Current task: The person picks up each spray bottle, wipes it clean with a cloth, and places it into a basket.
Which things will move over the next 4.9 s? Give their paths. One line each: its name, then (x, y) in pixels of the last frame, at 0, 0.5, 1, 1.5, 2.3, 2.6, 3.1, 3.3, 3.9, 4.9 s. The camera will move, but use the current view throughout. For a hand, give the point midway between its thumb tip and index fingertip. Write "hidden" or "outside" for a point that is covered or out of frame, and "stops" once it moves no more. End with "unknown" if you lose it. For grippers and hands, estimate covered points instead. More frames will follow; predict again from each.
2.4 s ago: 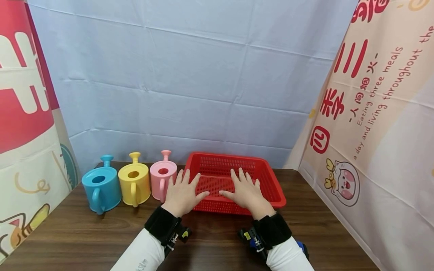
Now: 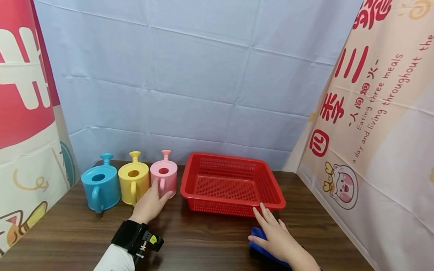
pink watering can: (164, 178) (164, 178) (164, 178) (168, 178) (161, 164) (167, 165) (189, 168) (196, 169) (209, 176) (215, 181)
blue cloth with black trim: (265, 246) (265, 246) (265, 246) (266, 238) (266, 238) (265, 232) (252, 201) (248, 192) (236, 167) (231, 184)
left hand: (170, 183) (169, 185) (170, 187) (171, 183) (163, 171) (163, 169) (178, 171) (183, 172) (197, 180) (207, 190)
right hand: (254, 222) (259, 237) (265, 248) (265, 247) (266, 241) (267, 238) (256, 220) (251, 214) (237, 206) (220, 215)

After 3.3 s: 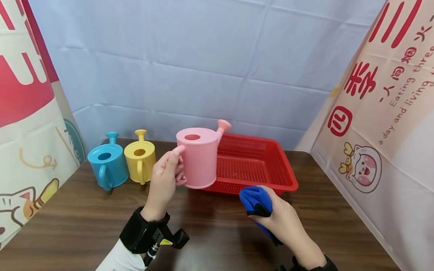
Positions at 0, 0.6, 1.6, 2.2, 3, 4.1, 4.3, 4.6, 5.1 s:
pink watering can: (198, 157) (212, 166) (219, 171) (218, 169) (213, 169) (219, 173) (214, 169) (219, 172) (220, 186)
blue cloth with black trim: (257, 205) (241, 200) (223, 199) (228, 195) (219, 209) (224, 202) (217, 211) (225, 202) (235, 192)
left hand: (186, 157) (200, 167) (212, 177) (214, 182) (207, 176) (211, 180) (208, 177) (212, 182) (217, 187)
right hand: (260, 201) (244, 194) (226, 202) (229, 190) (223, 206) (225, 198) (221, 206) (228, 197) (238, 188)

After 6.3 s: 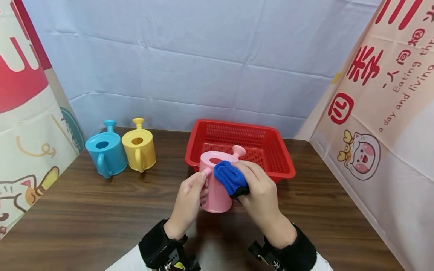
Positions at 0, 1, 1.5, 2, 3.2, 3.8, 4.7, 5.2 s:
pink watering can: (216, 182) (217, 184) (207, 174) (212, 185) (212, 188) (200, 175) (202, 181) (203, 183)
blue cloth with black trim: (231, 179) (238, 179) (220, 210) (236, 184) (241, 183) (230, 199) (232, 193) (233, 191)
left hand: (212, 180) (207, 182) (193, 174) (198, 180) (193, 181) (176, 171) (178, 177) (182, 178)
right hand: (236, 175) (241, 175) (221, 204) (238, 176) (243, 173) (231, 189) (233, 182) (234, 178)

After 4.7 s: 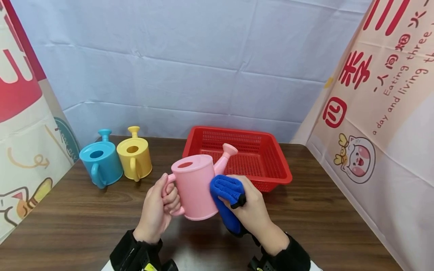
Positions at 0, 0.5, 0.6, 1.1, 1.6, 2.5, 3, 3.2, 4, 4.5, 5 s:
pink watering can: (197, 187) (198, 190) (201, 192) (201, 191) (198, 188) (191, 181) (193, 182) (195, 182) (193, 187) (188, 181) (191, 186)
blue cloth with black trim: (228, 199) (228, 197) (231, 193) (233, 193) (231, 196) (229, 196) (226, 196) (225, 199) (233, 184) (215, 205) (230, 185)
left hand: (173, 184) (176, 185) (179, 188) (178, 187) (174, 185) (165, 184) (176, 194) (185, 199) (197, 216) (196, 210) (199, 214)
right hand: (228, 188) (230, 184) (233, 179) (235, 178) (232, 182) (229, 183) (226, 189) (225, 194) (234, 178) (214, 198) (231, 181)

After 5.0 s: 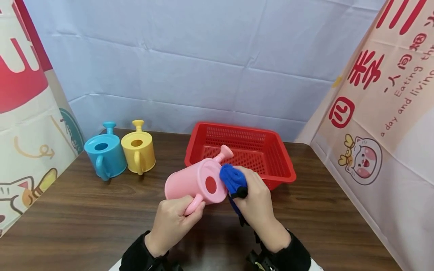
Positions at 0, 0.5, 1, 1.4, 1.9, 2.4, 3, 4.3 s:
pink watering can: (195, 183) (199, 184) (198, 180) (200, 185) (202, 189) (200, 187) (202, 191) (201, 196)
blue cloth with black trim: (234, 183) (237, 182) (222, 202) (225, 190) (241, 182) (224, 200) (229, 186) (225, 203)
left hand: (202, 211) (205, 210) (204, 208) (206, 213) (206, 216) (206, 214) (207, 219) (206, 222)
right hand: (235, 178) (237, 179) (221, 197) (227, 185) (243, 174) (223, 195) (232, 183) (226, 199)

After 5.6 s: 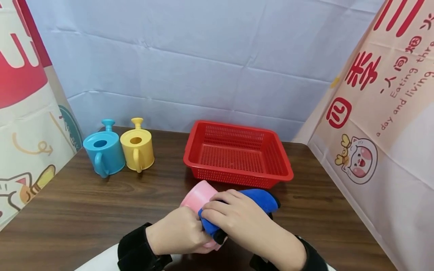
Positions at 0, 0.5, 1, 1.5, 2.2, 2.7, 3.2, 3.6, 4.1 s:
pink watering can: (202, 208) (222, 231) (200, 200) (218, 224) (200, 208) (202, 208) (216, 227) (206, 216) (200, 210)
blue cloth with black trim: (237, 207) (224, 194) (235, 216) (213, 202) (222, 207) (226, 209) (213, 191) (226, 203) (238, 204)
left hand: (215, 240) (219, 246) (212, 228) (217, 240) (209, 236) (209, 236) (215, 254) (207, 245) (202, 240)
right hand: (212, 218) (200, 205) (220, 220) (207, 205) (221, 210) (224, 210) (214, 193) (225, 204) (234, 206)

